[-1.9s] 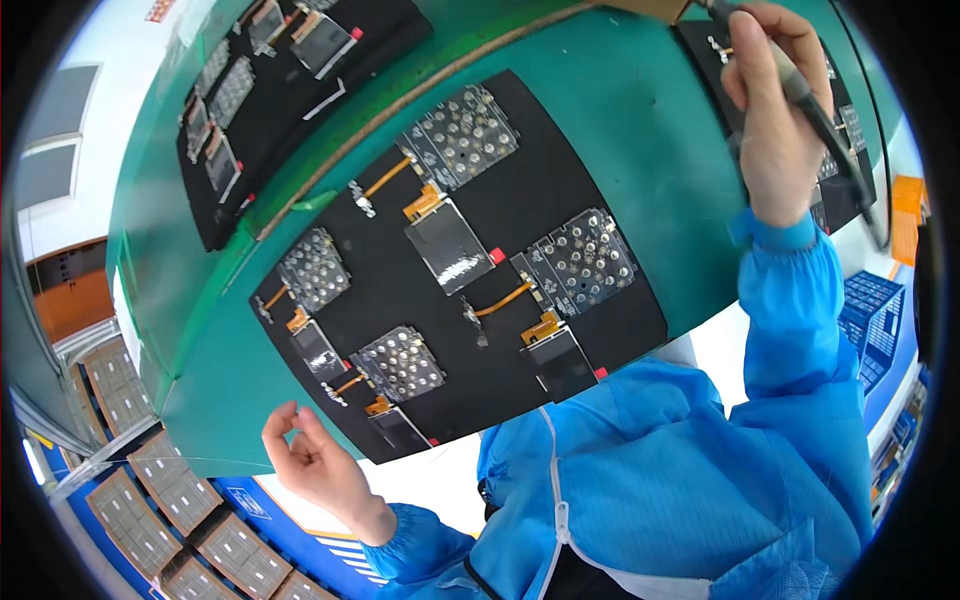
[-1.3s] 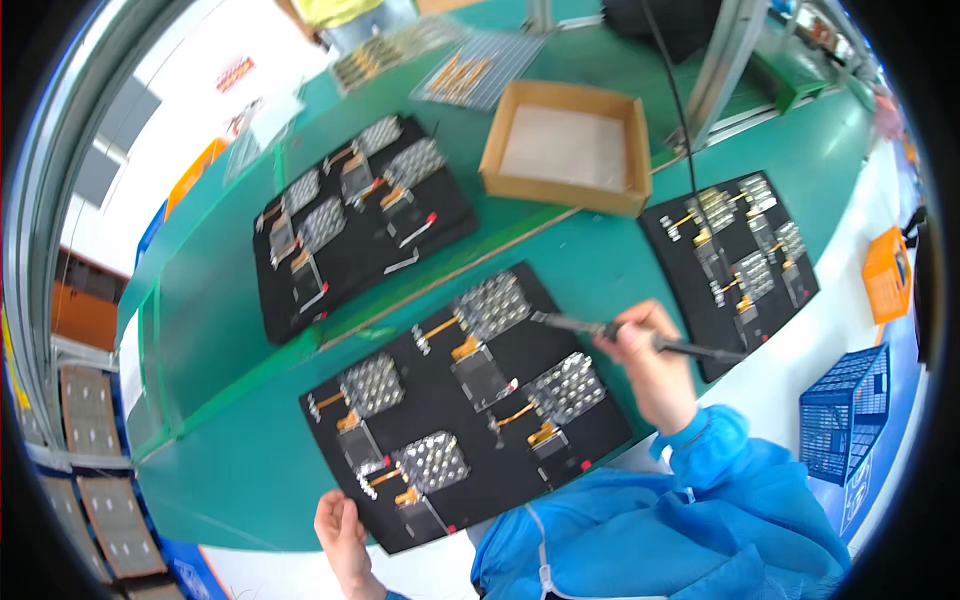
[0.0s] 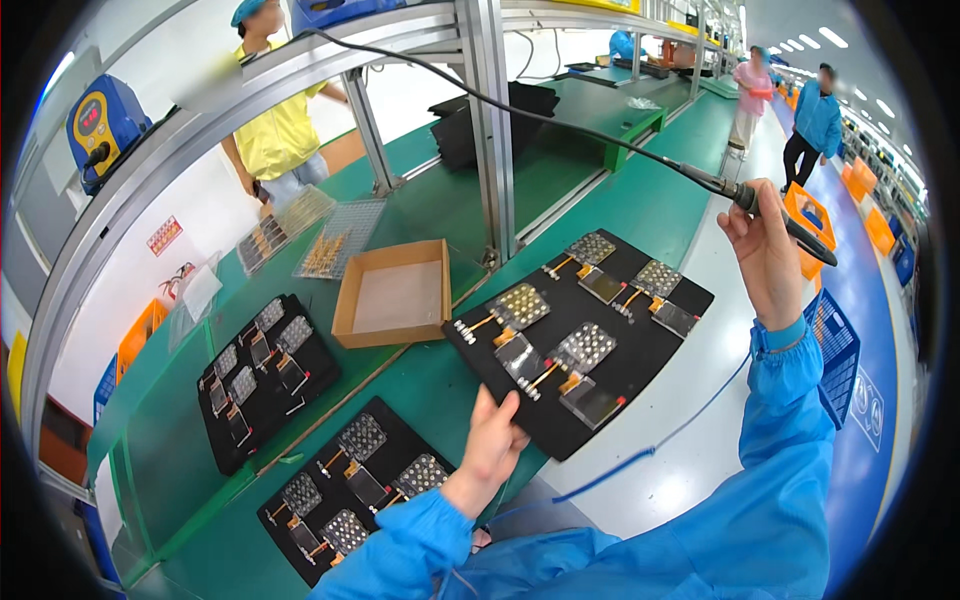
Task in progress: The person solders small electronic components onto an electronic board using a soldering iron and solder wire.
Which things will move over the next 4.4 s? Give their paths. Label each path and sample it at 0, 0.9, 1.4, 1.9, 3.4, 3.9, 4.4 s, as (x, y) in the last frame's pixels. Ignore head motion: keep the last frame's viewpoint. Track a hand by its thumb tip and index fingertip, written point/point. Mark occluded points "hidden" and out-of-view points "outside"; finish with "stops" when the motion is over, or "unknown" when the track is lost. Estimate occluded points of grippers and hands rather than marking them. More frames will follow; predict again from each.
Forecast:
soldering iron: (750, 199) (533, 348) (511, 327) (508, 306) (444, 366) (343, 337) (350, 333)
thin solder wire: hidden (240, 557) (348, 434) (367, 458) hidden (245, 565) (273, 542)
black foam tray with circuit boards: (578, 342) (565, 320) stops
orange flex cable with metal connector: hidden hidden (305, 260) (319, 253) (370, 386) stops
left hand: (515, 391)/(513, 370) (201, 473)/(198, 462) (313, 279)/(314, 280) (334, 274)/(327, 275) unknown
right hand: (768, 190)/(747, 190) (548, 333)/(536, 340) (513, 312)/(513, 321) (513, 289)/(518, 305) (439, 356)/(436, 358) (324, 328)/(332, 335) (325, 327)/(335, 333)

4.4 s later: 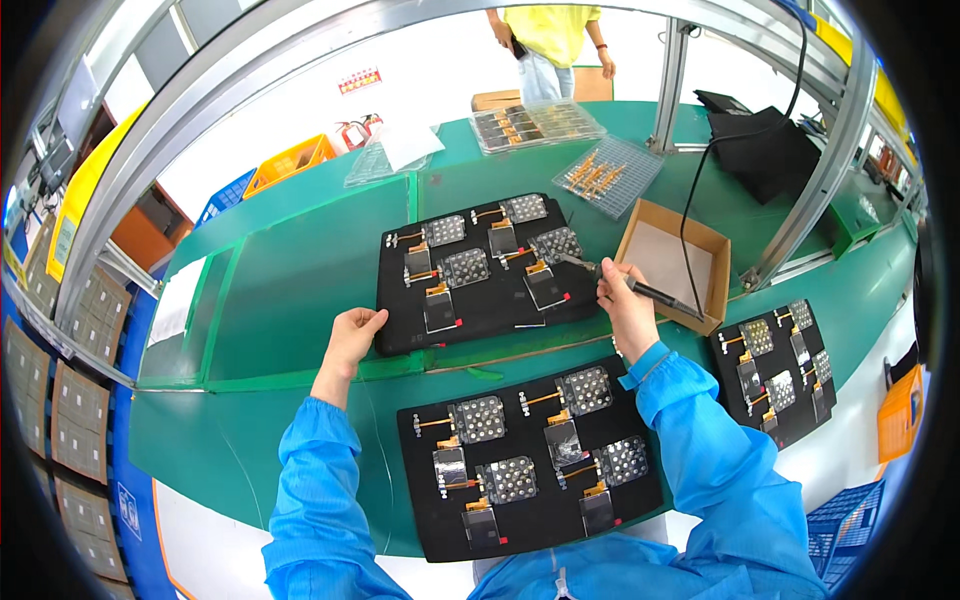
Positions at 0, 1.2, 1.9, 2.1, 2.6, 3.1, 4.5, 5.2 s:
soldering iron: (627, 282) (648, 272) (704, 484) (705, 459) (720, 425) (643, 403) (577, 381) (575, 384)
thin solder wire: (381, 442) (383, 435) hidden hidden hidden (442, 400) (416, 433) (422, 433)
black foam tray with circuit boards: (483, 270) (482, 292) (545, 460) (546, 460) (575, 451) stops
orange flex cable with metal connector: (405, 237) (384, 241) (439, 421) (442, 417) (481, 411) stops
left hand: (382, 313)/(382, 319) (368, 341)/(365, 312) (430, 525)/(418, 492) (424, 516)/(402, 487) (470, 524)/(450, 496) (419, 406)/(422, 399) (485, 426)/(484, 417) (493, 431)/(491, 415)
right hand: (607, 262)/(604, 272) (639, 250)/(632, 265) (719, 476)/(703, 480) (718, 456)/(704, 460) (737, 423)/(721, 423) (611, 412)/(627, 388) (562, 370)/(577, 380) (563, 373)/(577, 382)

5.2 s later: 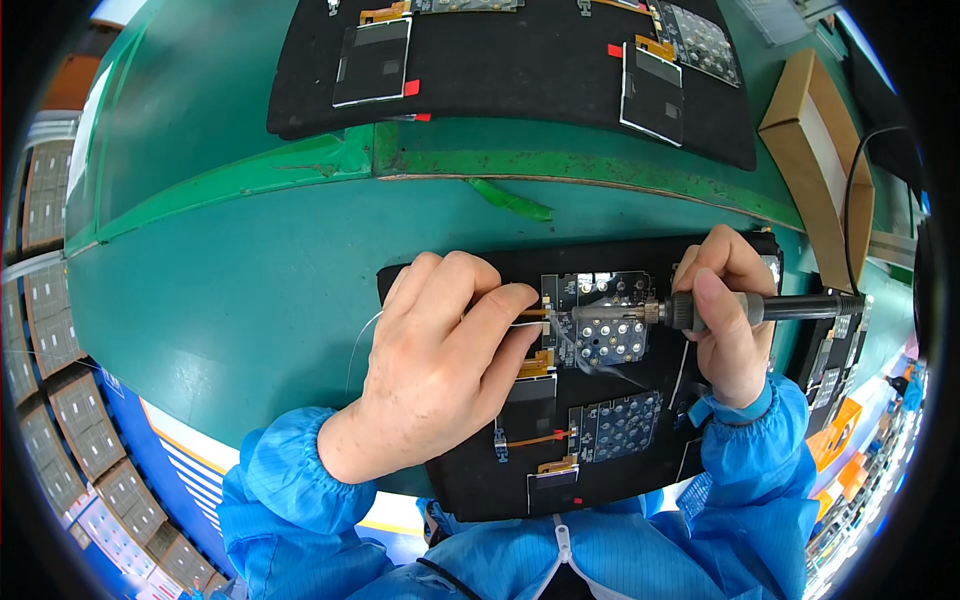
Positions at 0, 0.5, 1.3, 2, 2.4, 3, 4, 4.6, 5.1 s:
soldering iron: (705, 310) (706, 310) (709, 312) (713, 306) (710, 309) (712, 305) (704, 310) (879, 362) (791, 378)
thin solder wire: (365, 327) (375, 328) (374, 324) (366, 312) (472, 361) (505, 322) (516, 319) (484, 369) (490, 312)
orange flex cable with metal connector: (533, 312) (539, 313) (544, 310) (524, 302) (512, 297) (538, 312) hidden (525, 321) (515, 321)
left hand: (510, 329)/(518, 310) (512, 322)/(524, 310) (511, 319)/(522, 307) (505, 311)/(510, 300) (482, 300)/(487, 292) (518, 315)/(506, 324) (516, 314)/(505, 322) (502, 330)/(493, 323) (434, 325)/(440, 321)
right hand: (697, 281)/(702, 298) (698, 280)/(704, 297) (710, 282)/(711, 297) (719, 269)/(710, 285) (708, 282)/(705, 294) (709, 272)/(705, 289) (699, 282)/(705, 299) (898, 353)/(878, 338) (811, 346)/(798, 341)

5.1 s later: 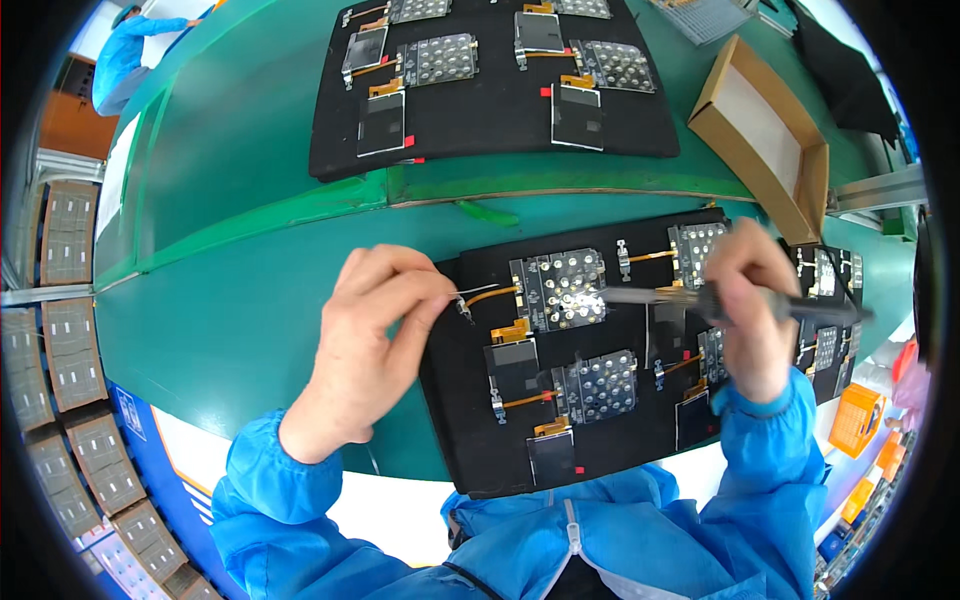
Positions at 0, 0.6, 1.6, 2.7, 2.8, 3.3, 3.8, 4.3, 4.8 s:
soldering iron: (727, 303) (647, 272) (645, 274) (641, 278) (639, 278) (649, 275) (847, 278) (670, 280) (647, 276)
thin solder wire: (473, 289) (492, 303) (504, 316) (509, 311) (507, 312) (517, 307) (410, 241) (486, 309) (495, 303)
orange flex cable with metal connector: (489, 294) (489, 294) (516, 293) (518, 292) (517, 292) (522, 290) (499, 300) stops
left hand: (434, 302)/(437, 296) (467, 317)/(468, 305) (504, 295)/(494, 303) (507, 295)/(495, 305) (506, 295)/(494, 306) (511, 292)/(499, 302) (397, 279)/(406, 266) (456, 321)/(457, 308) (461, 313)/(463, 301)
right hand: (731, 267)/(729, 274) (624, 247)/(642, 268) (625, 250)/(644, 268) (629, 249)/(644, 266) (630, 249)/(644, 266) (643, 244)/(650, 260) (847, 247)/(844, 242) (673, 250)/(671, 262) (632, 250)/(646, 269)

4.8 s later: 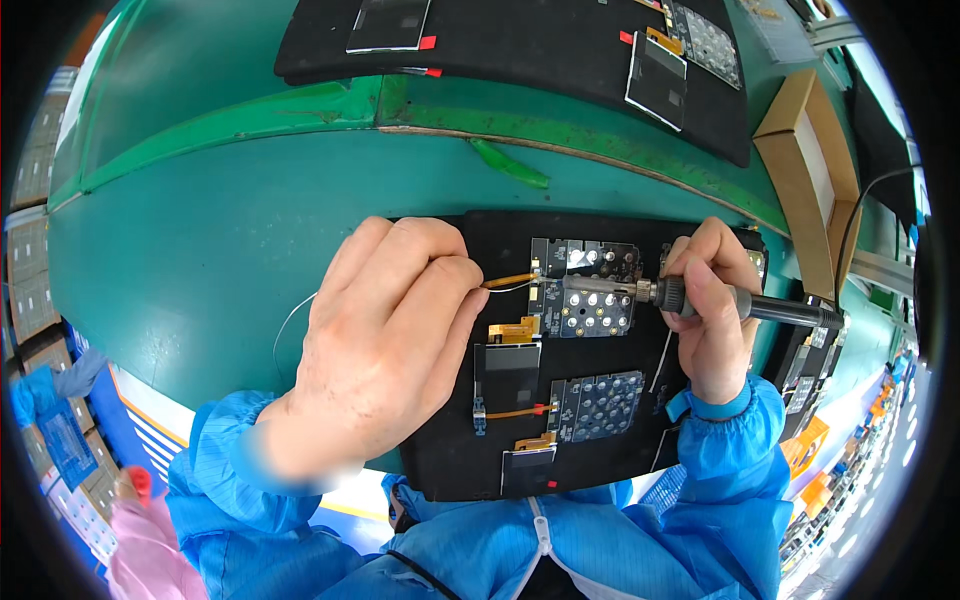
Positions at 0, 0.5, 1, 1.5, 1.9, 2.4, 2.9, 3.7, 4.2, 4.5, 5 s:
soldering iron: (698, 297) (698, 300) (699, 300) (853, 353) (765, 343) (704, 324) (705, 289) (717, 281) (704, 357) (688, 343) (685, 343)
thin solder wire: (507, 289) (510, 289) (513, 295) (465, 321) (475, 341) (500, 335) (338, 382) (339, 353) (484, 352) (500, 333) (508, 326)
left hand: (455, 292)/(466, 282) (461, 291)/(474, 283) (469, 298)/(481, 287) (412, 337)/(416, 320) (422, 342)/(422, 339) (454, 336)/(456, 336) (484, 399)/(485, 398) (479, 391)/(478, 390) (435, 354)/(443, 352) (451, 337)/(462, 337) (462, 332)/(477, 332)
right hand: (694, 265)/(694, 286) (692, 267)/(693, 288) (698, 269)/(697, 285) (864, 330)/(858, 324) (807, 336)/(785, 326) (708, 293)/(694, 300) (738, 260)/(709, 271) (761, 272)/(716, 258) (729, 346)/(707, 322) (695, 320)/(684, 324) (687, 320)/(682, 326)

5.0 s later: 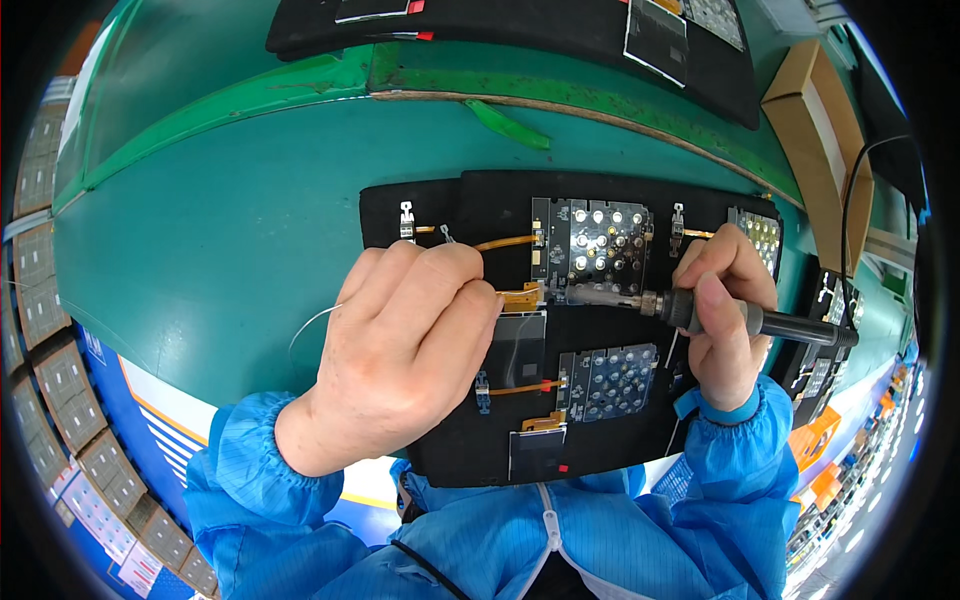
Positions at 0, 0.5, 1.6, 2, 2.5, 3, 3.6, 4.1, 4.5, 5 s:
soldering iron: (702, 310) (699, 314) (697, 315) (698, 308) (712, 301) (872, 361) (717, 398) (698, 390) stops
thin solder wire: (513, 294) (336, 319) (342, 316) (343, 316) (346, 316) (491, 332) (523, 388) (530, 386) (538, 381) (371, 404)
left hand: (466, 301)/(480, 300) (484, 306)/(496, 305) (504, 321)/(511, 292) (504, 318)/(510, 292) (504, 319)/(511, 293) (424, 342)/(441, 329) (476, 396)/(483, 400) (488, 390)/(498, 394) (500, 384)/(512, 388) (510, 383)/(525, 390)
right hand: (703, 284)/(697, 293) (701, 286)/(697, 294) (704, 285)/(698, 291) (706, 282)/(699, 291) (737, 271)/(714, 278) (874, 331)/(874, 319) (727, 383)/(713, 377) (698, 372)/(696, 372) stops

